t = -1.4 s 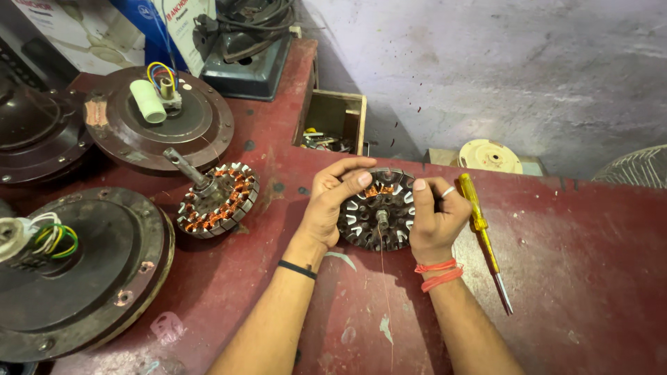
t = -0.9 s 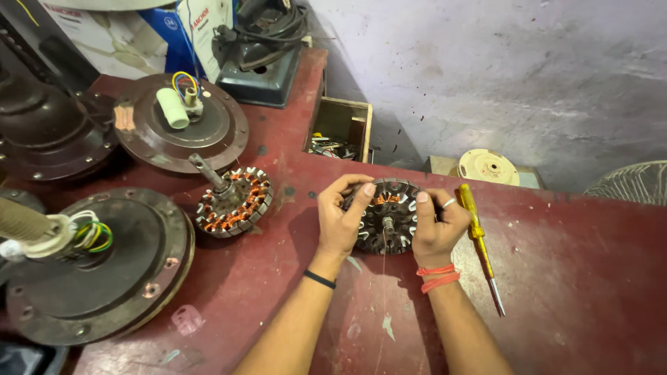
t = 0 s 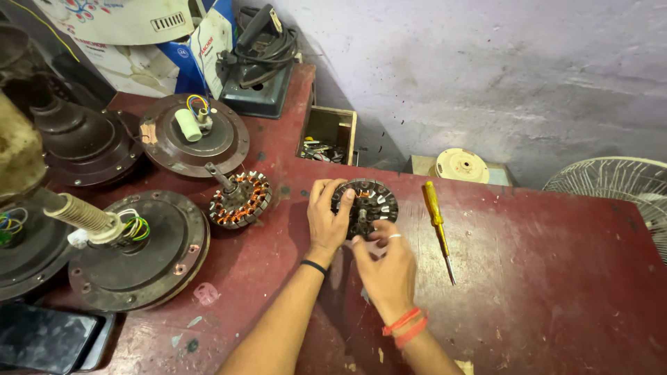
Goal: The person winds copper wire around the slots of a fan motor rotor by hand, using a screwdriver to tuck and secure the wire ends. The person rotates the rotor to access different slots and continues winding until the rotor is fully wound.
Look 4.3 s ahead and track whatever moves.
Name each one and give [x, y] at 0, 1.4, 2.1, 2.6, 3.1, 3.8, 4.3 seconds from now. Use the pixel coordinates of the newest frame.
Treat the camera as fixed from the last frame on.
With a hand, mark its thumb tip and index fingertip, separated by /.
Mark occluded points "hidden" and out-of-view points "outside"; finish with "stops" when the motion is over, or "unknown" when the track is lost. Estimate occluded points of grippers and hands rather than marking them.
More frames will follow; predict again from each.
black slotted rotor, partly wound: [365, 209] [363, 220] [368, 219] [367, 218] [368, 219] stops
left hand: [351, 190]/[345, 182] [345, 200]/[346, 185] [356, 215]/[365, 205] [356, 218]/[365, 208] [356, 214]/[363, 209] [356, 213]/[357, 203] [355, 224]/[356, 199]
right hand: [361, 241]/[375, 228] [364, 221]/[359, 211] [374, 210]/[372, 204] [379, 188]/[379, 182] [379, 181]/[378, 178] [378, 189]/[373, 186] [373, 204]/[374, 181]

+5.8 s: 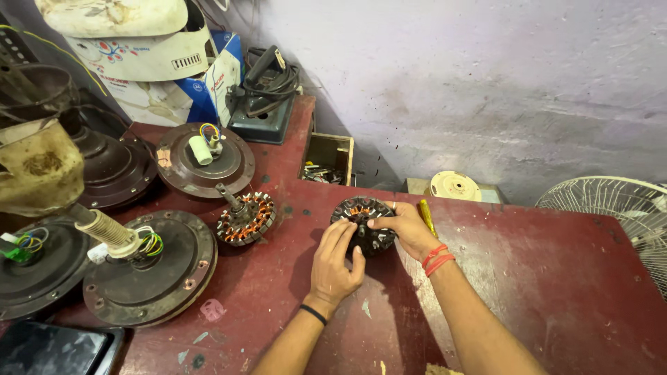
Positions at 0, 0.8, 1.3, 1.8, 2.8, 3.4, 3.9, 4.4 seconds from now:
left hand: [356, 248]/[353, 225] [348, 268]/[349, 262] [320, 234]/[337, 246] [355, 256]/[362, 256] [350, 215]/[352, 219] [351, 198]/[351, 209] [360, 202]/[359, 212] [356, 207]/[355, 217]
right hand: [371, 224]/[366, 212] [372, 223]/[367, 213] [373, 224]/[369, 213] [367, 220]/[368, 197] [369, 217]/[374, 204] [377, 218]/[373, 195] [375, 218]/[370, 197] [374, 223]/[367, 214]

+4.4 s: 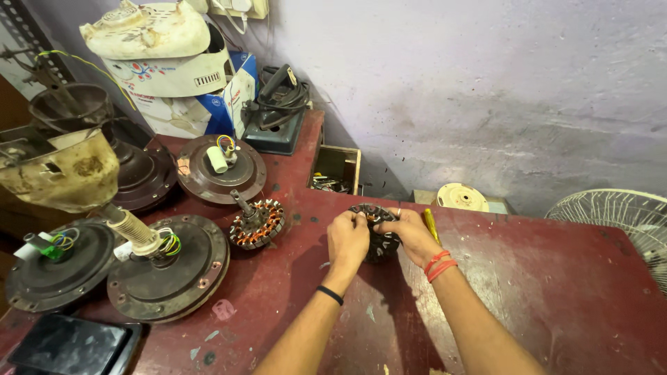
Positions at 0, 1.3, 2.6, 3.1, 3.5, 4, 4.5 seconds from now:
black slotted rotor, partly wound: [376, 231] [362, 232] [369, 227] [367, 232] stops
left hand: [361, 212]/[360, 222] [361, 263]/[362, 255] [372, 231]/[378, 243] [353, 286]/[356, 290] [351, 225]/[347, 206] [370, 219]/[367, 204] [372, 219]/[363, 208]
right hand: [378, 228]/[371, 219] [371, 220]/[372, 203] [375, 219]/[379, 206] [375, 219]/[378, 205] [375, 221]/[373, 205] [372, 219]/[372, 205] [358, 262]/[367, 249]

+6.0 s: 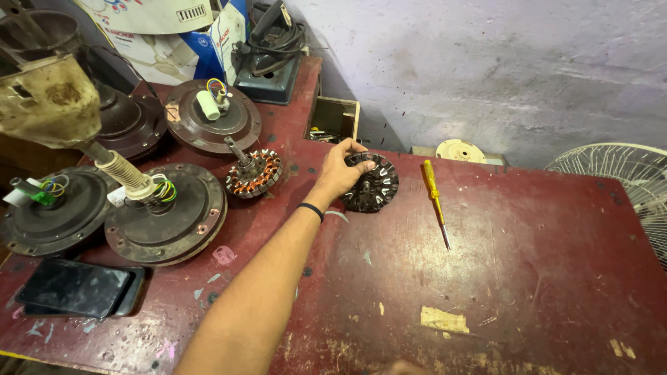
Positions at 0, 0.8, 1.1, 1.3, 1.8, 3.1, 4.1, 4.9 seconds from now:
thin copper wire: hidden [358, 247] hidden hidden hidden hidden hidden [350, 214]
left hand: [372, 165]/[362, 154] [364, 162]/[363, 154] [369, 170]/[364, 156] [373, 173]/[367, 157] [380, 178]/[373, 160] [375, 180]/[375, 163] [368, 178]/[373, 158] [370, 166]/[360, 158]
right hand: [399, 307]/[394, 283] [365, 187]/[364, 198] [384, 179]/[381, 184] [399, 163]/[395, 168] [396, 153]/[401, 153] [391, 166]/[395, 163] [373, 175]/[378, 173] [343, 273]/[343, 271]

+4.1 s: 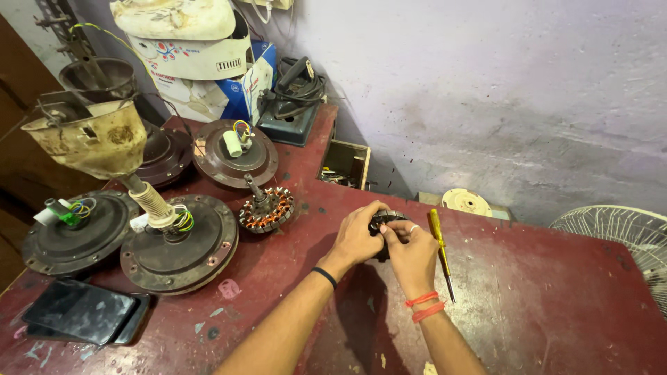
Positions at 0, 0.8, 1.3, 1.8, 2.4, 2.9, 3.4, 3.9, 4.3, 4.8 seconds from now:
black slotted rotor, partly wound: [386, 231] [381, 231] [382, 236] [380, 231] [383, 238] [382, 236] [376, 244] [370, 235] [352, 229] [352, 226]
yellow screwdriver: [440, 248] [440, 248] [440, 248] [440, 248] [440, 248] [434, 253] [489, 240] [468, 241] [470, 270] [435, 232]
left hand: [380, 230]/[386, 211] [382, 217]/[373, 208] [380, 219]/[376, 213] [383, 222]/[376, 215] [380, 219]/[380, 216] [376, 223]/[378, 210] [360, 228]/[362, 217] [378, 244]/[375, 218] [349, 217]/[352, 205] [355, 220]/[353, 209]
right hand: [385, 227]/[390, 226] [350, 325]/[350, 323] [393, 265]/[394, 266] [378, 233]/[381, 238] [399, 281]/[404, 284] [433, 286]/[433, 289] [432, 239]/[430, 238] [387, 257]/[383, 255] [395, 248]/[396, 245] [373, 221]/[374, 219]

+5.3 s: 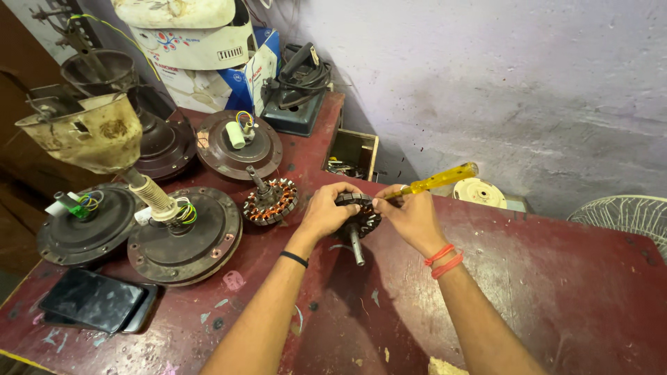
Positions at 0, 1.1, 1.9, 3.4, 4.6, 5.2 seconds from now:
yellow screwdriver: [427, 184] [410, 164] [418, 249] [424, 249] [409, 261] [448, 217]
left hand: [357, 208]/[357, 196] [359, 209]/[358, 198] [358, 208]/[357, 197] [363, 210]/[361, 199] [359, 207]/[354, 195] [367, 217]/[372, 191]
right hand: [376, 202]/[377, 201] [372, 197]/[373, 200] [375, 221]/[376, 214] [376, 218]/[377, 212] [370, 219]/[371, 211] [432, 238]/[427, 243]

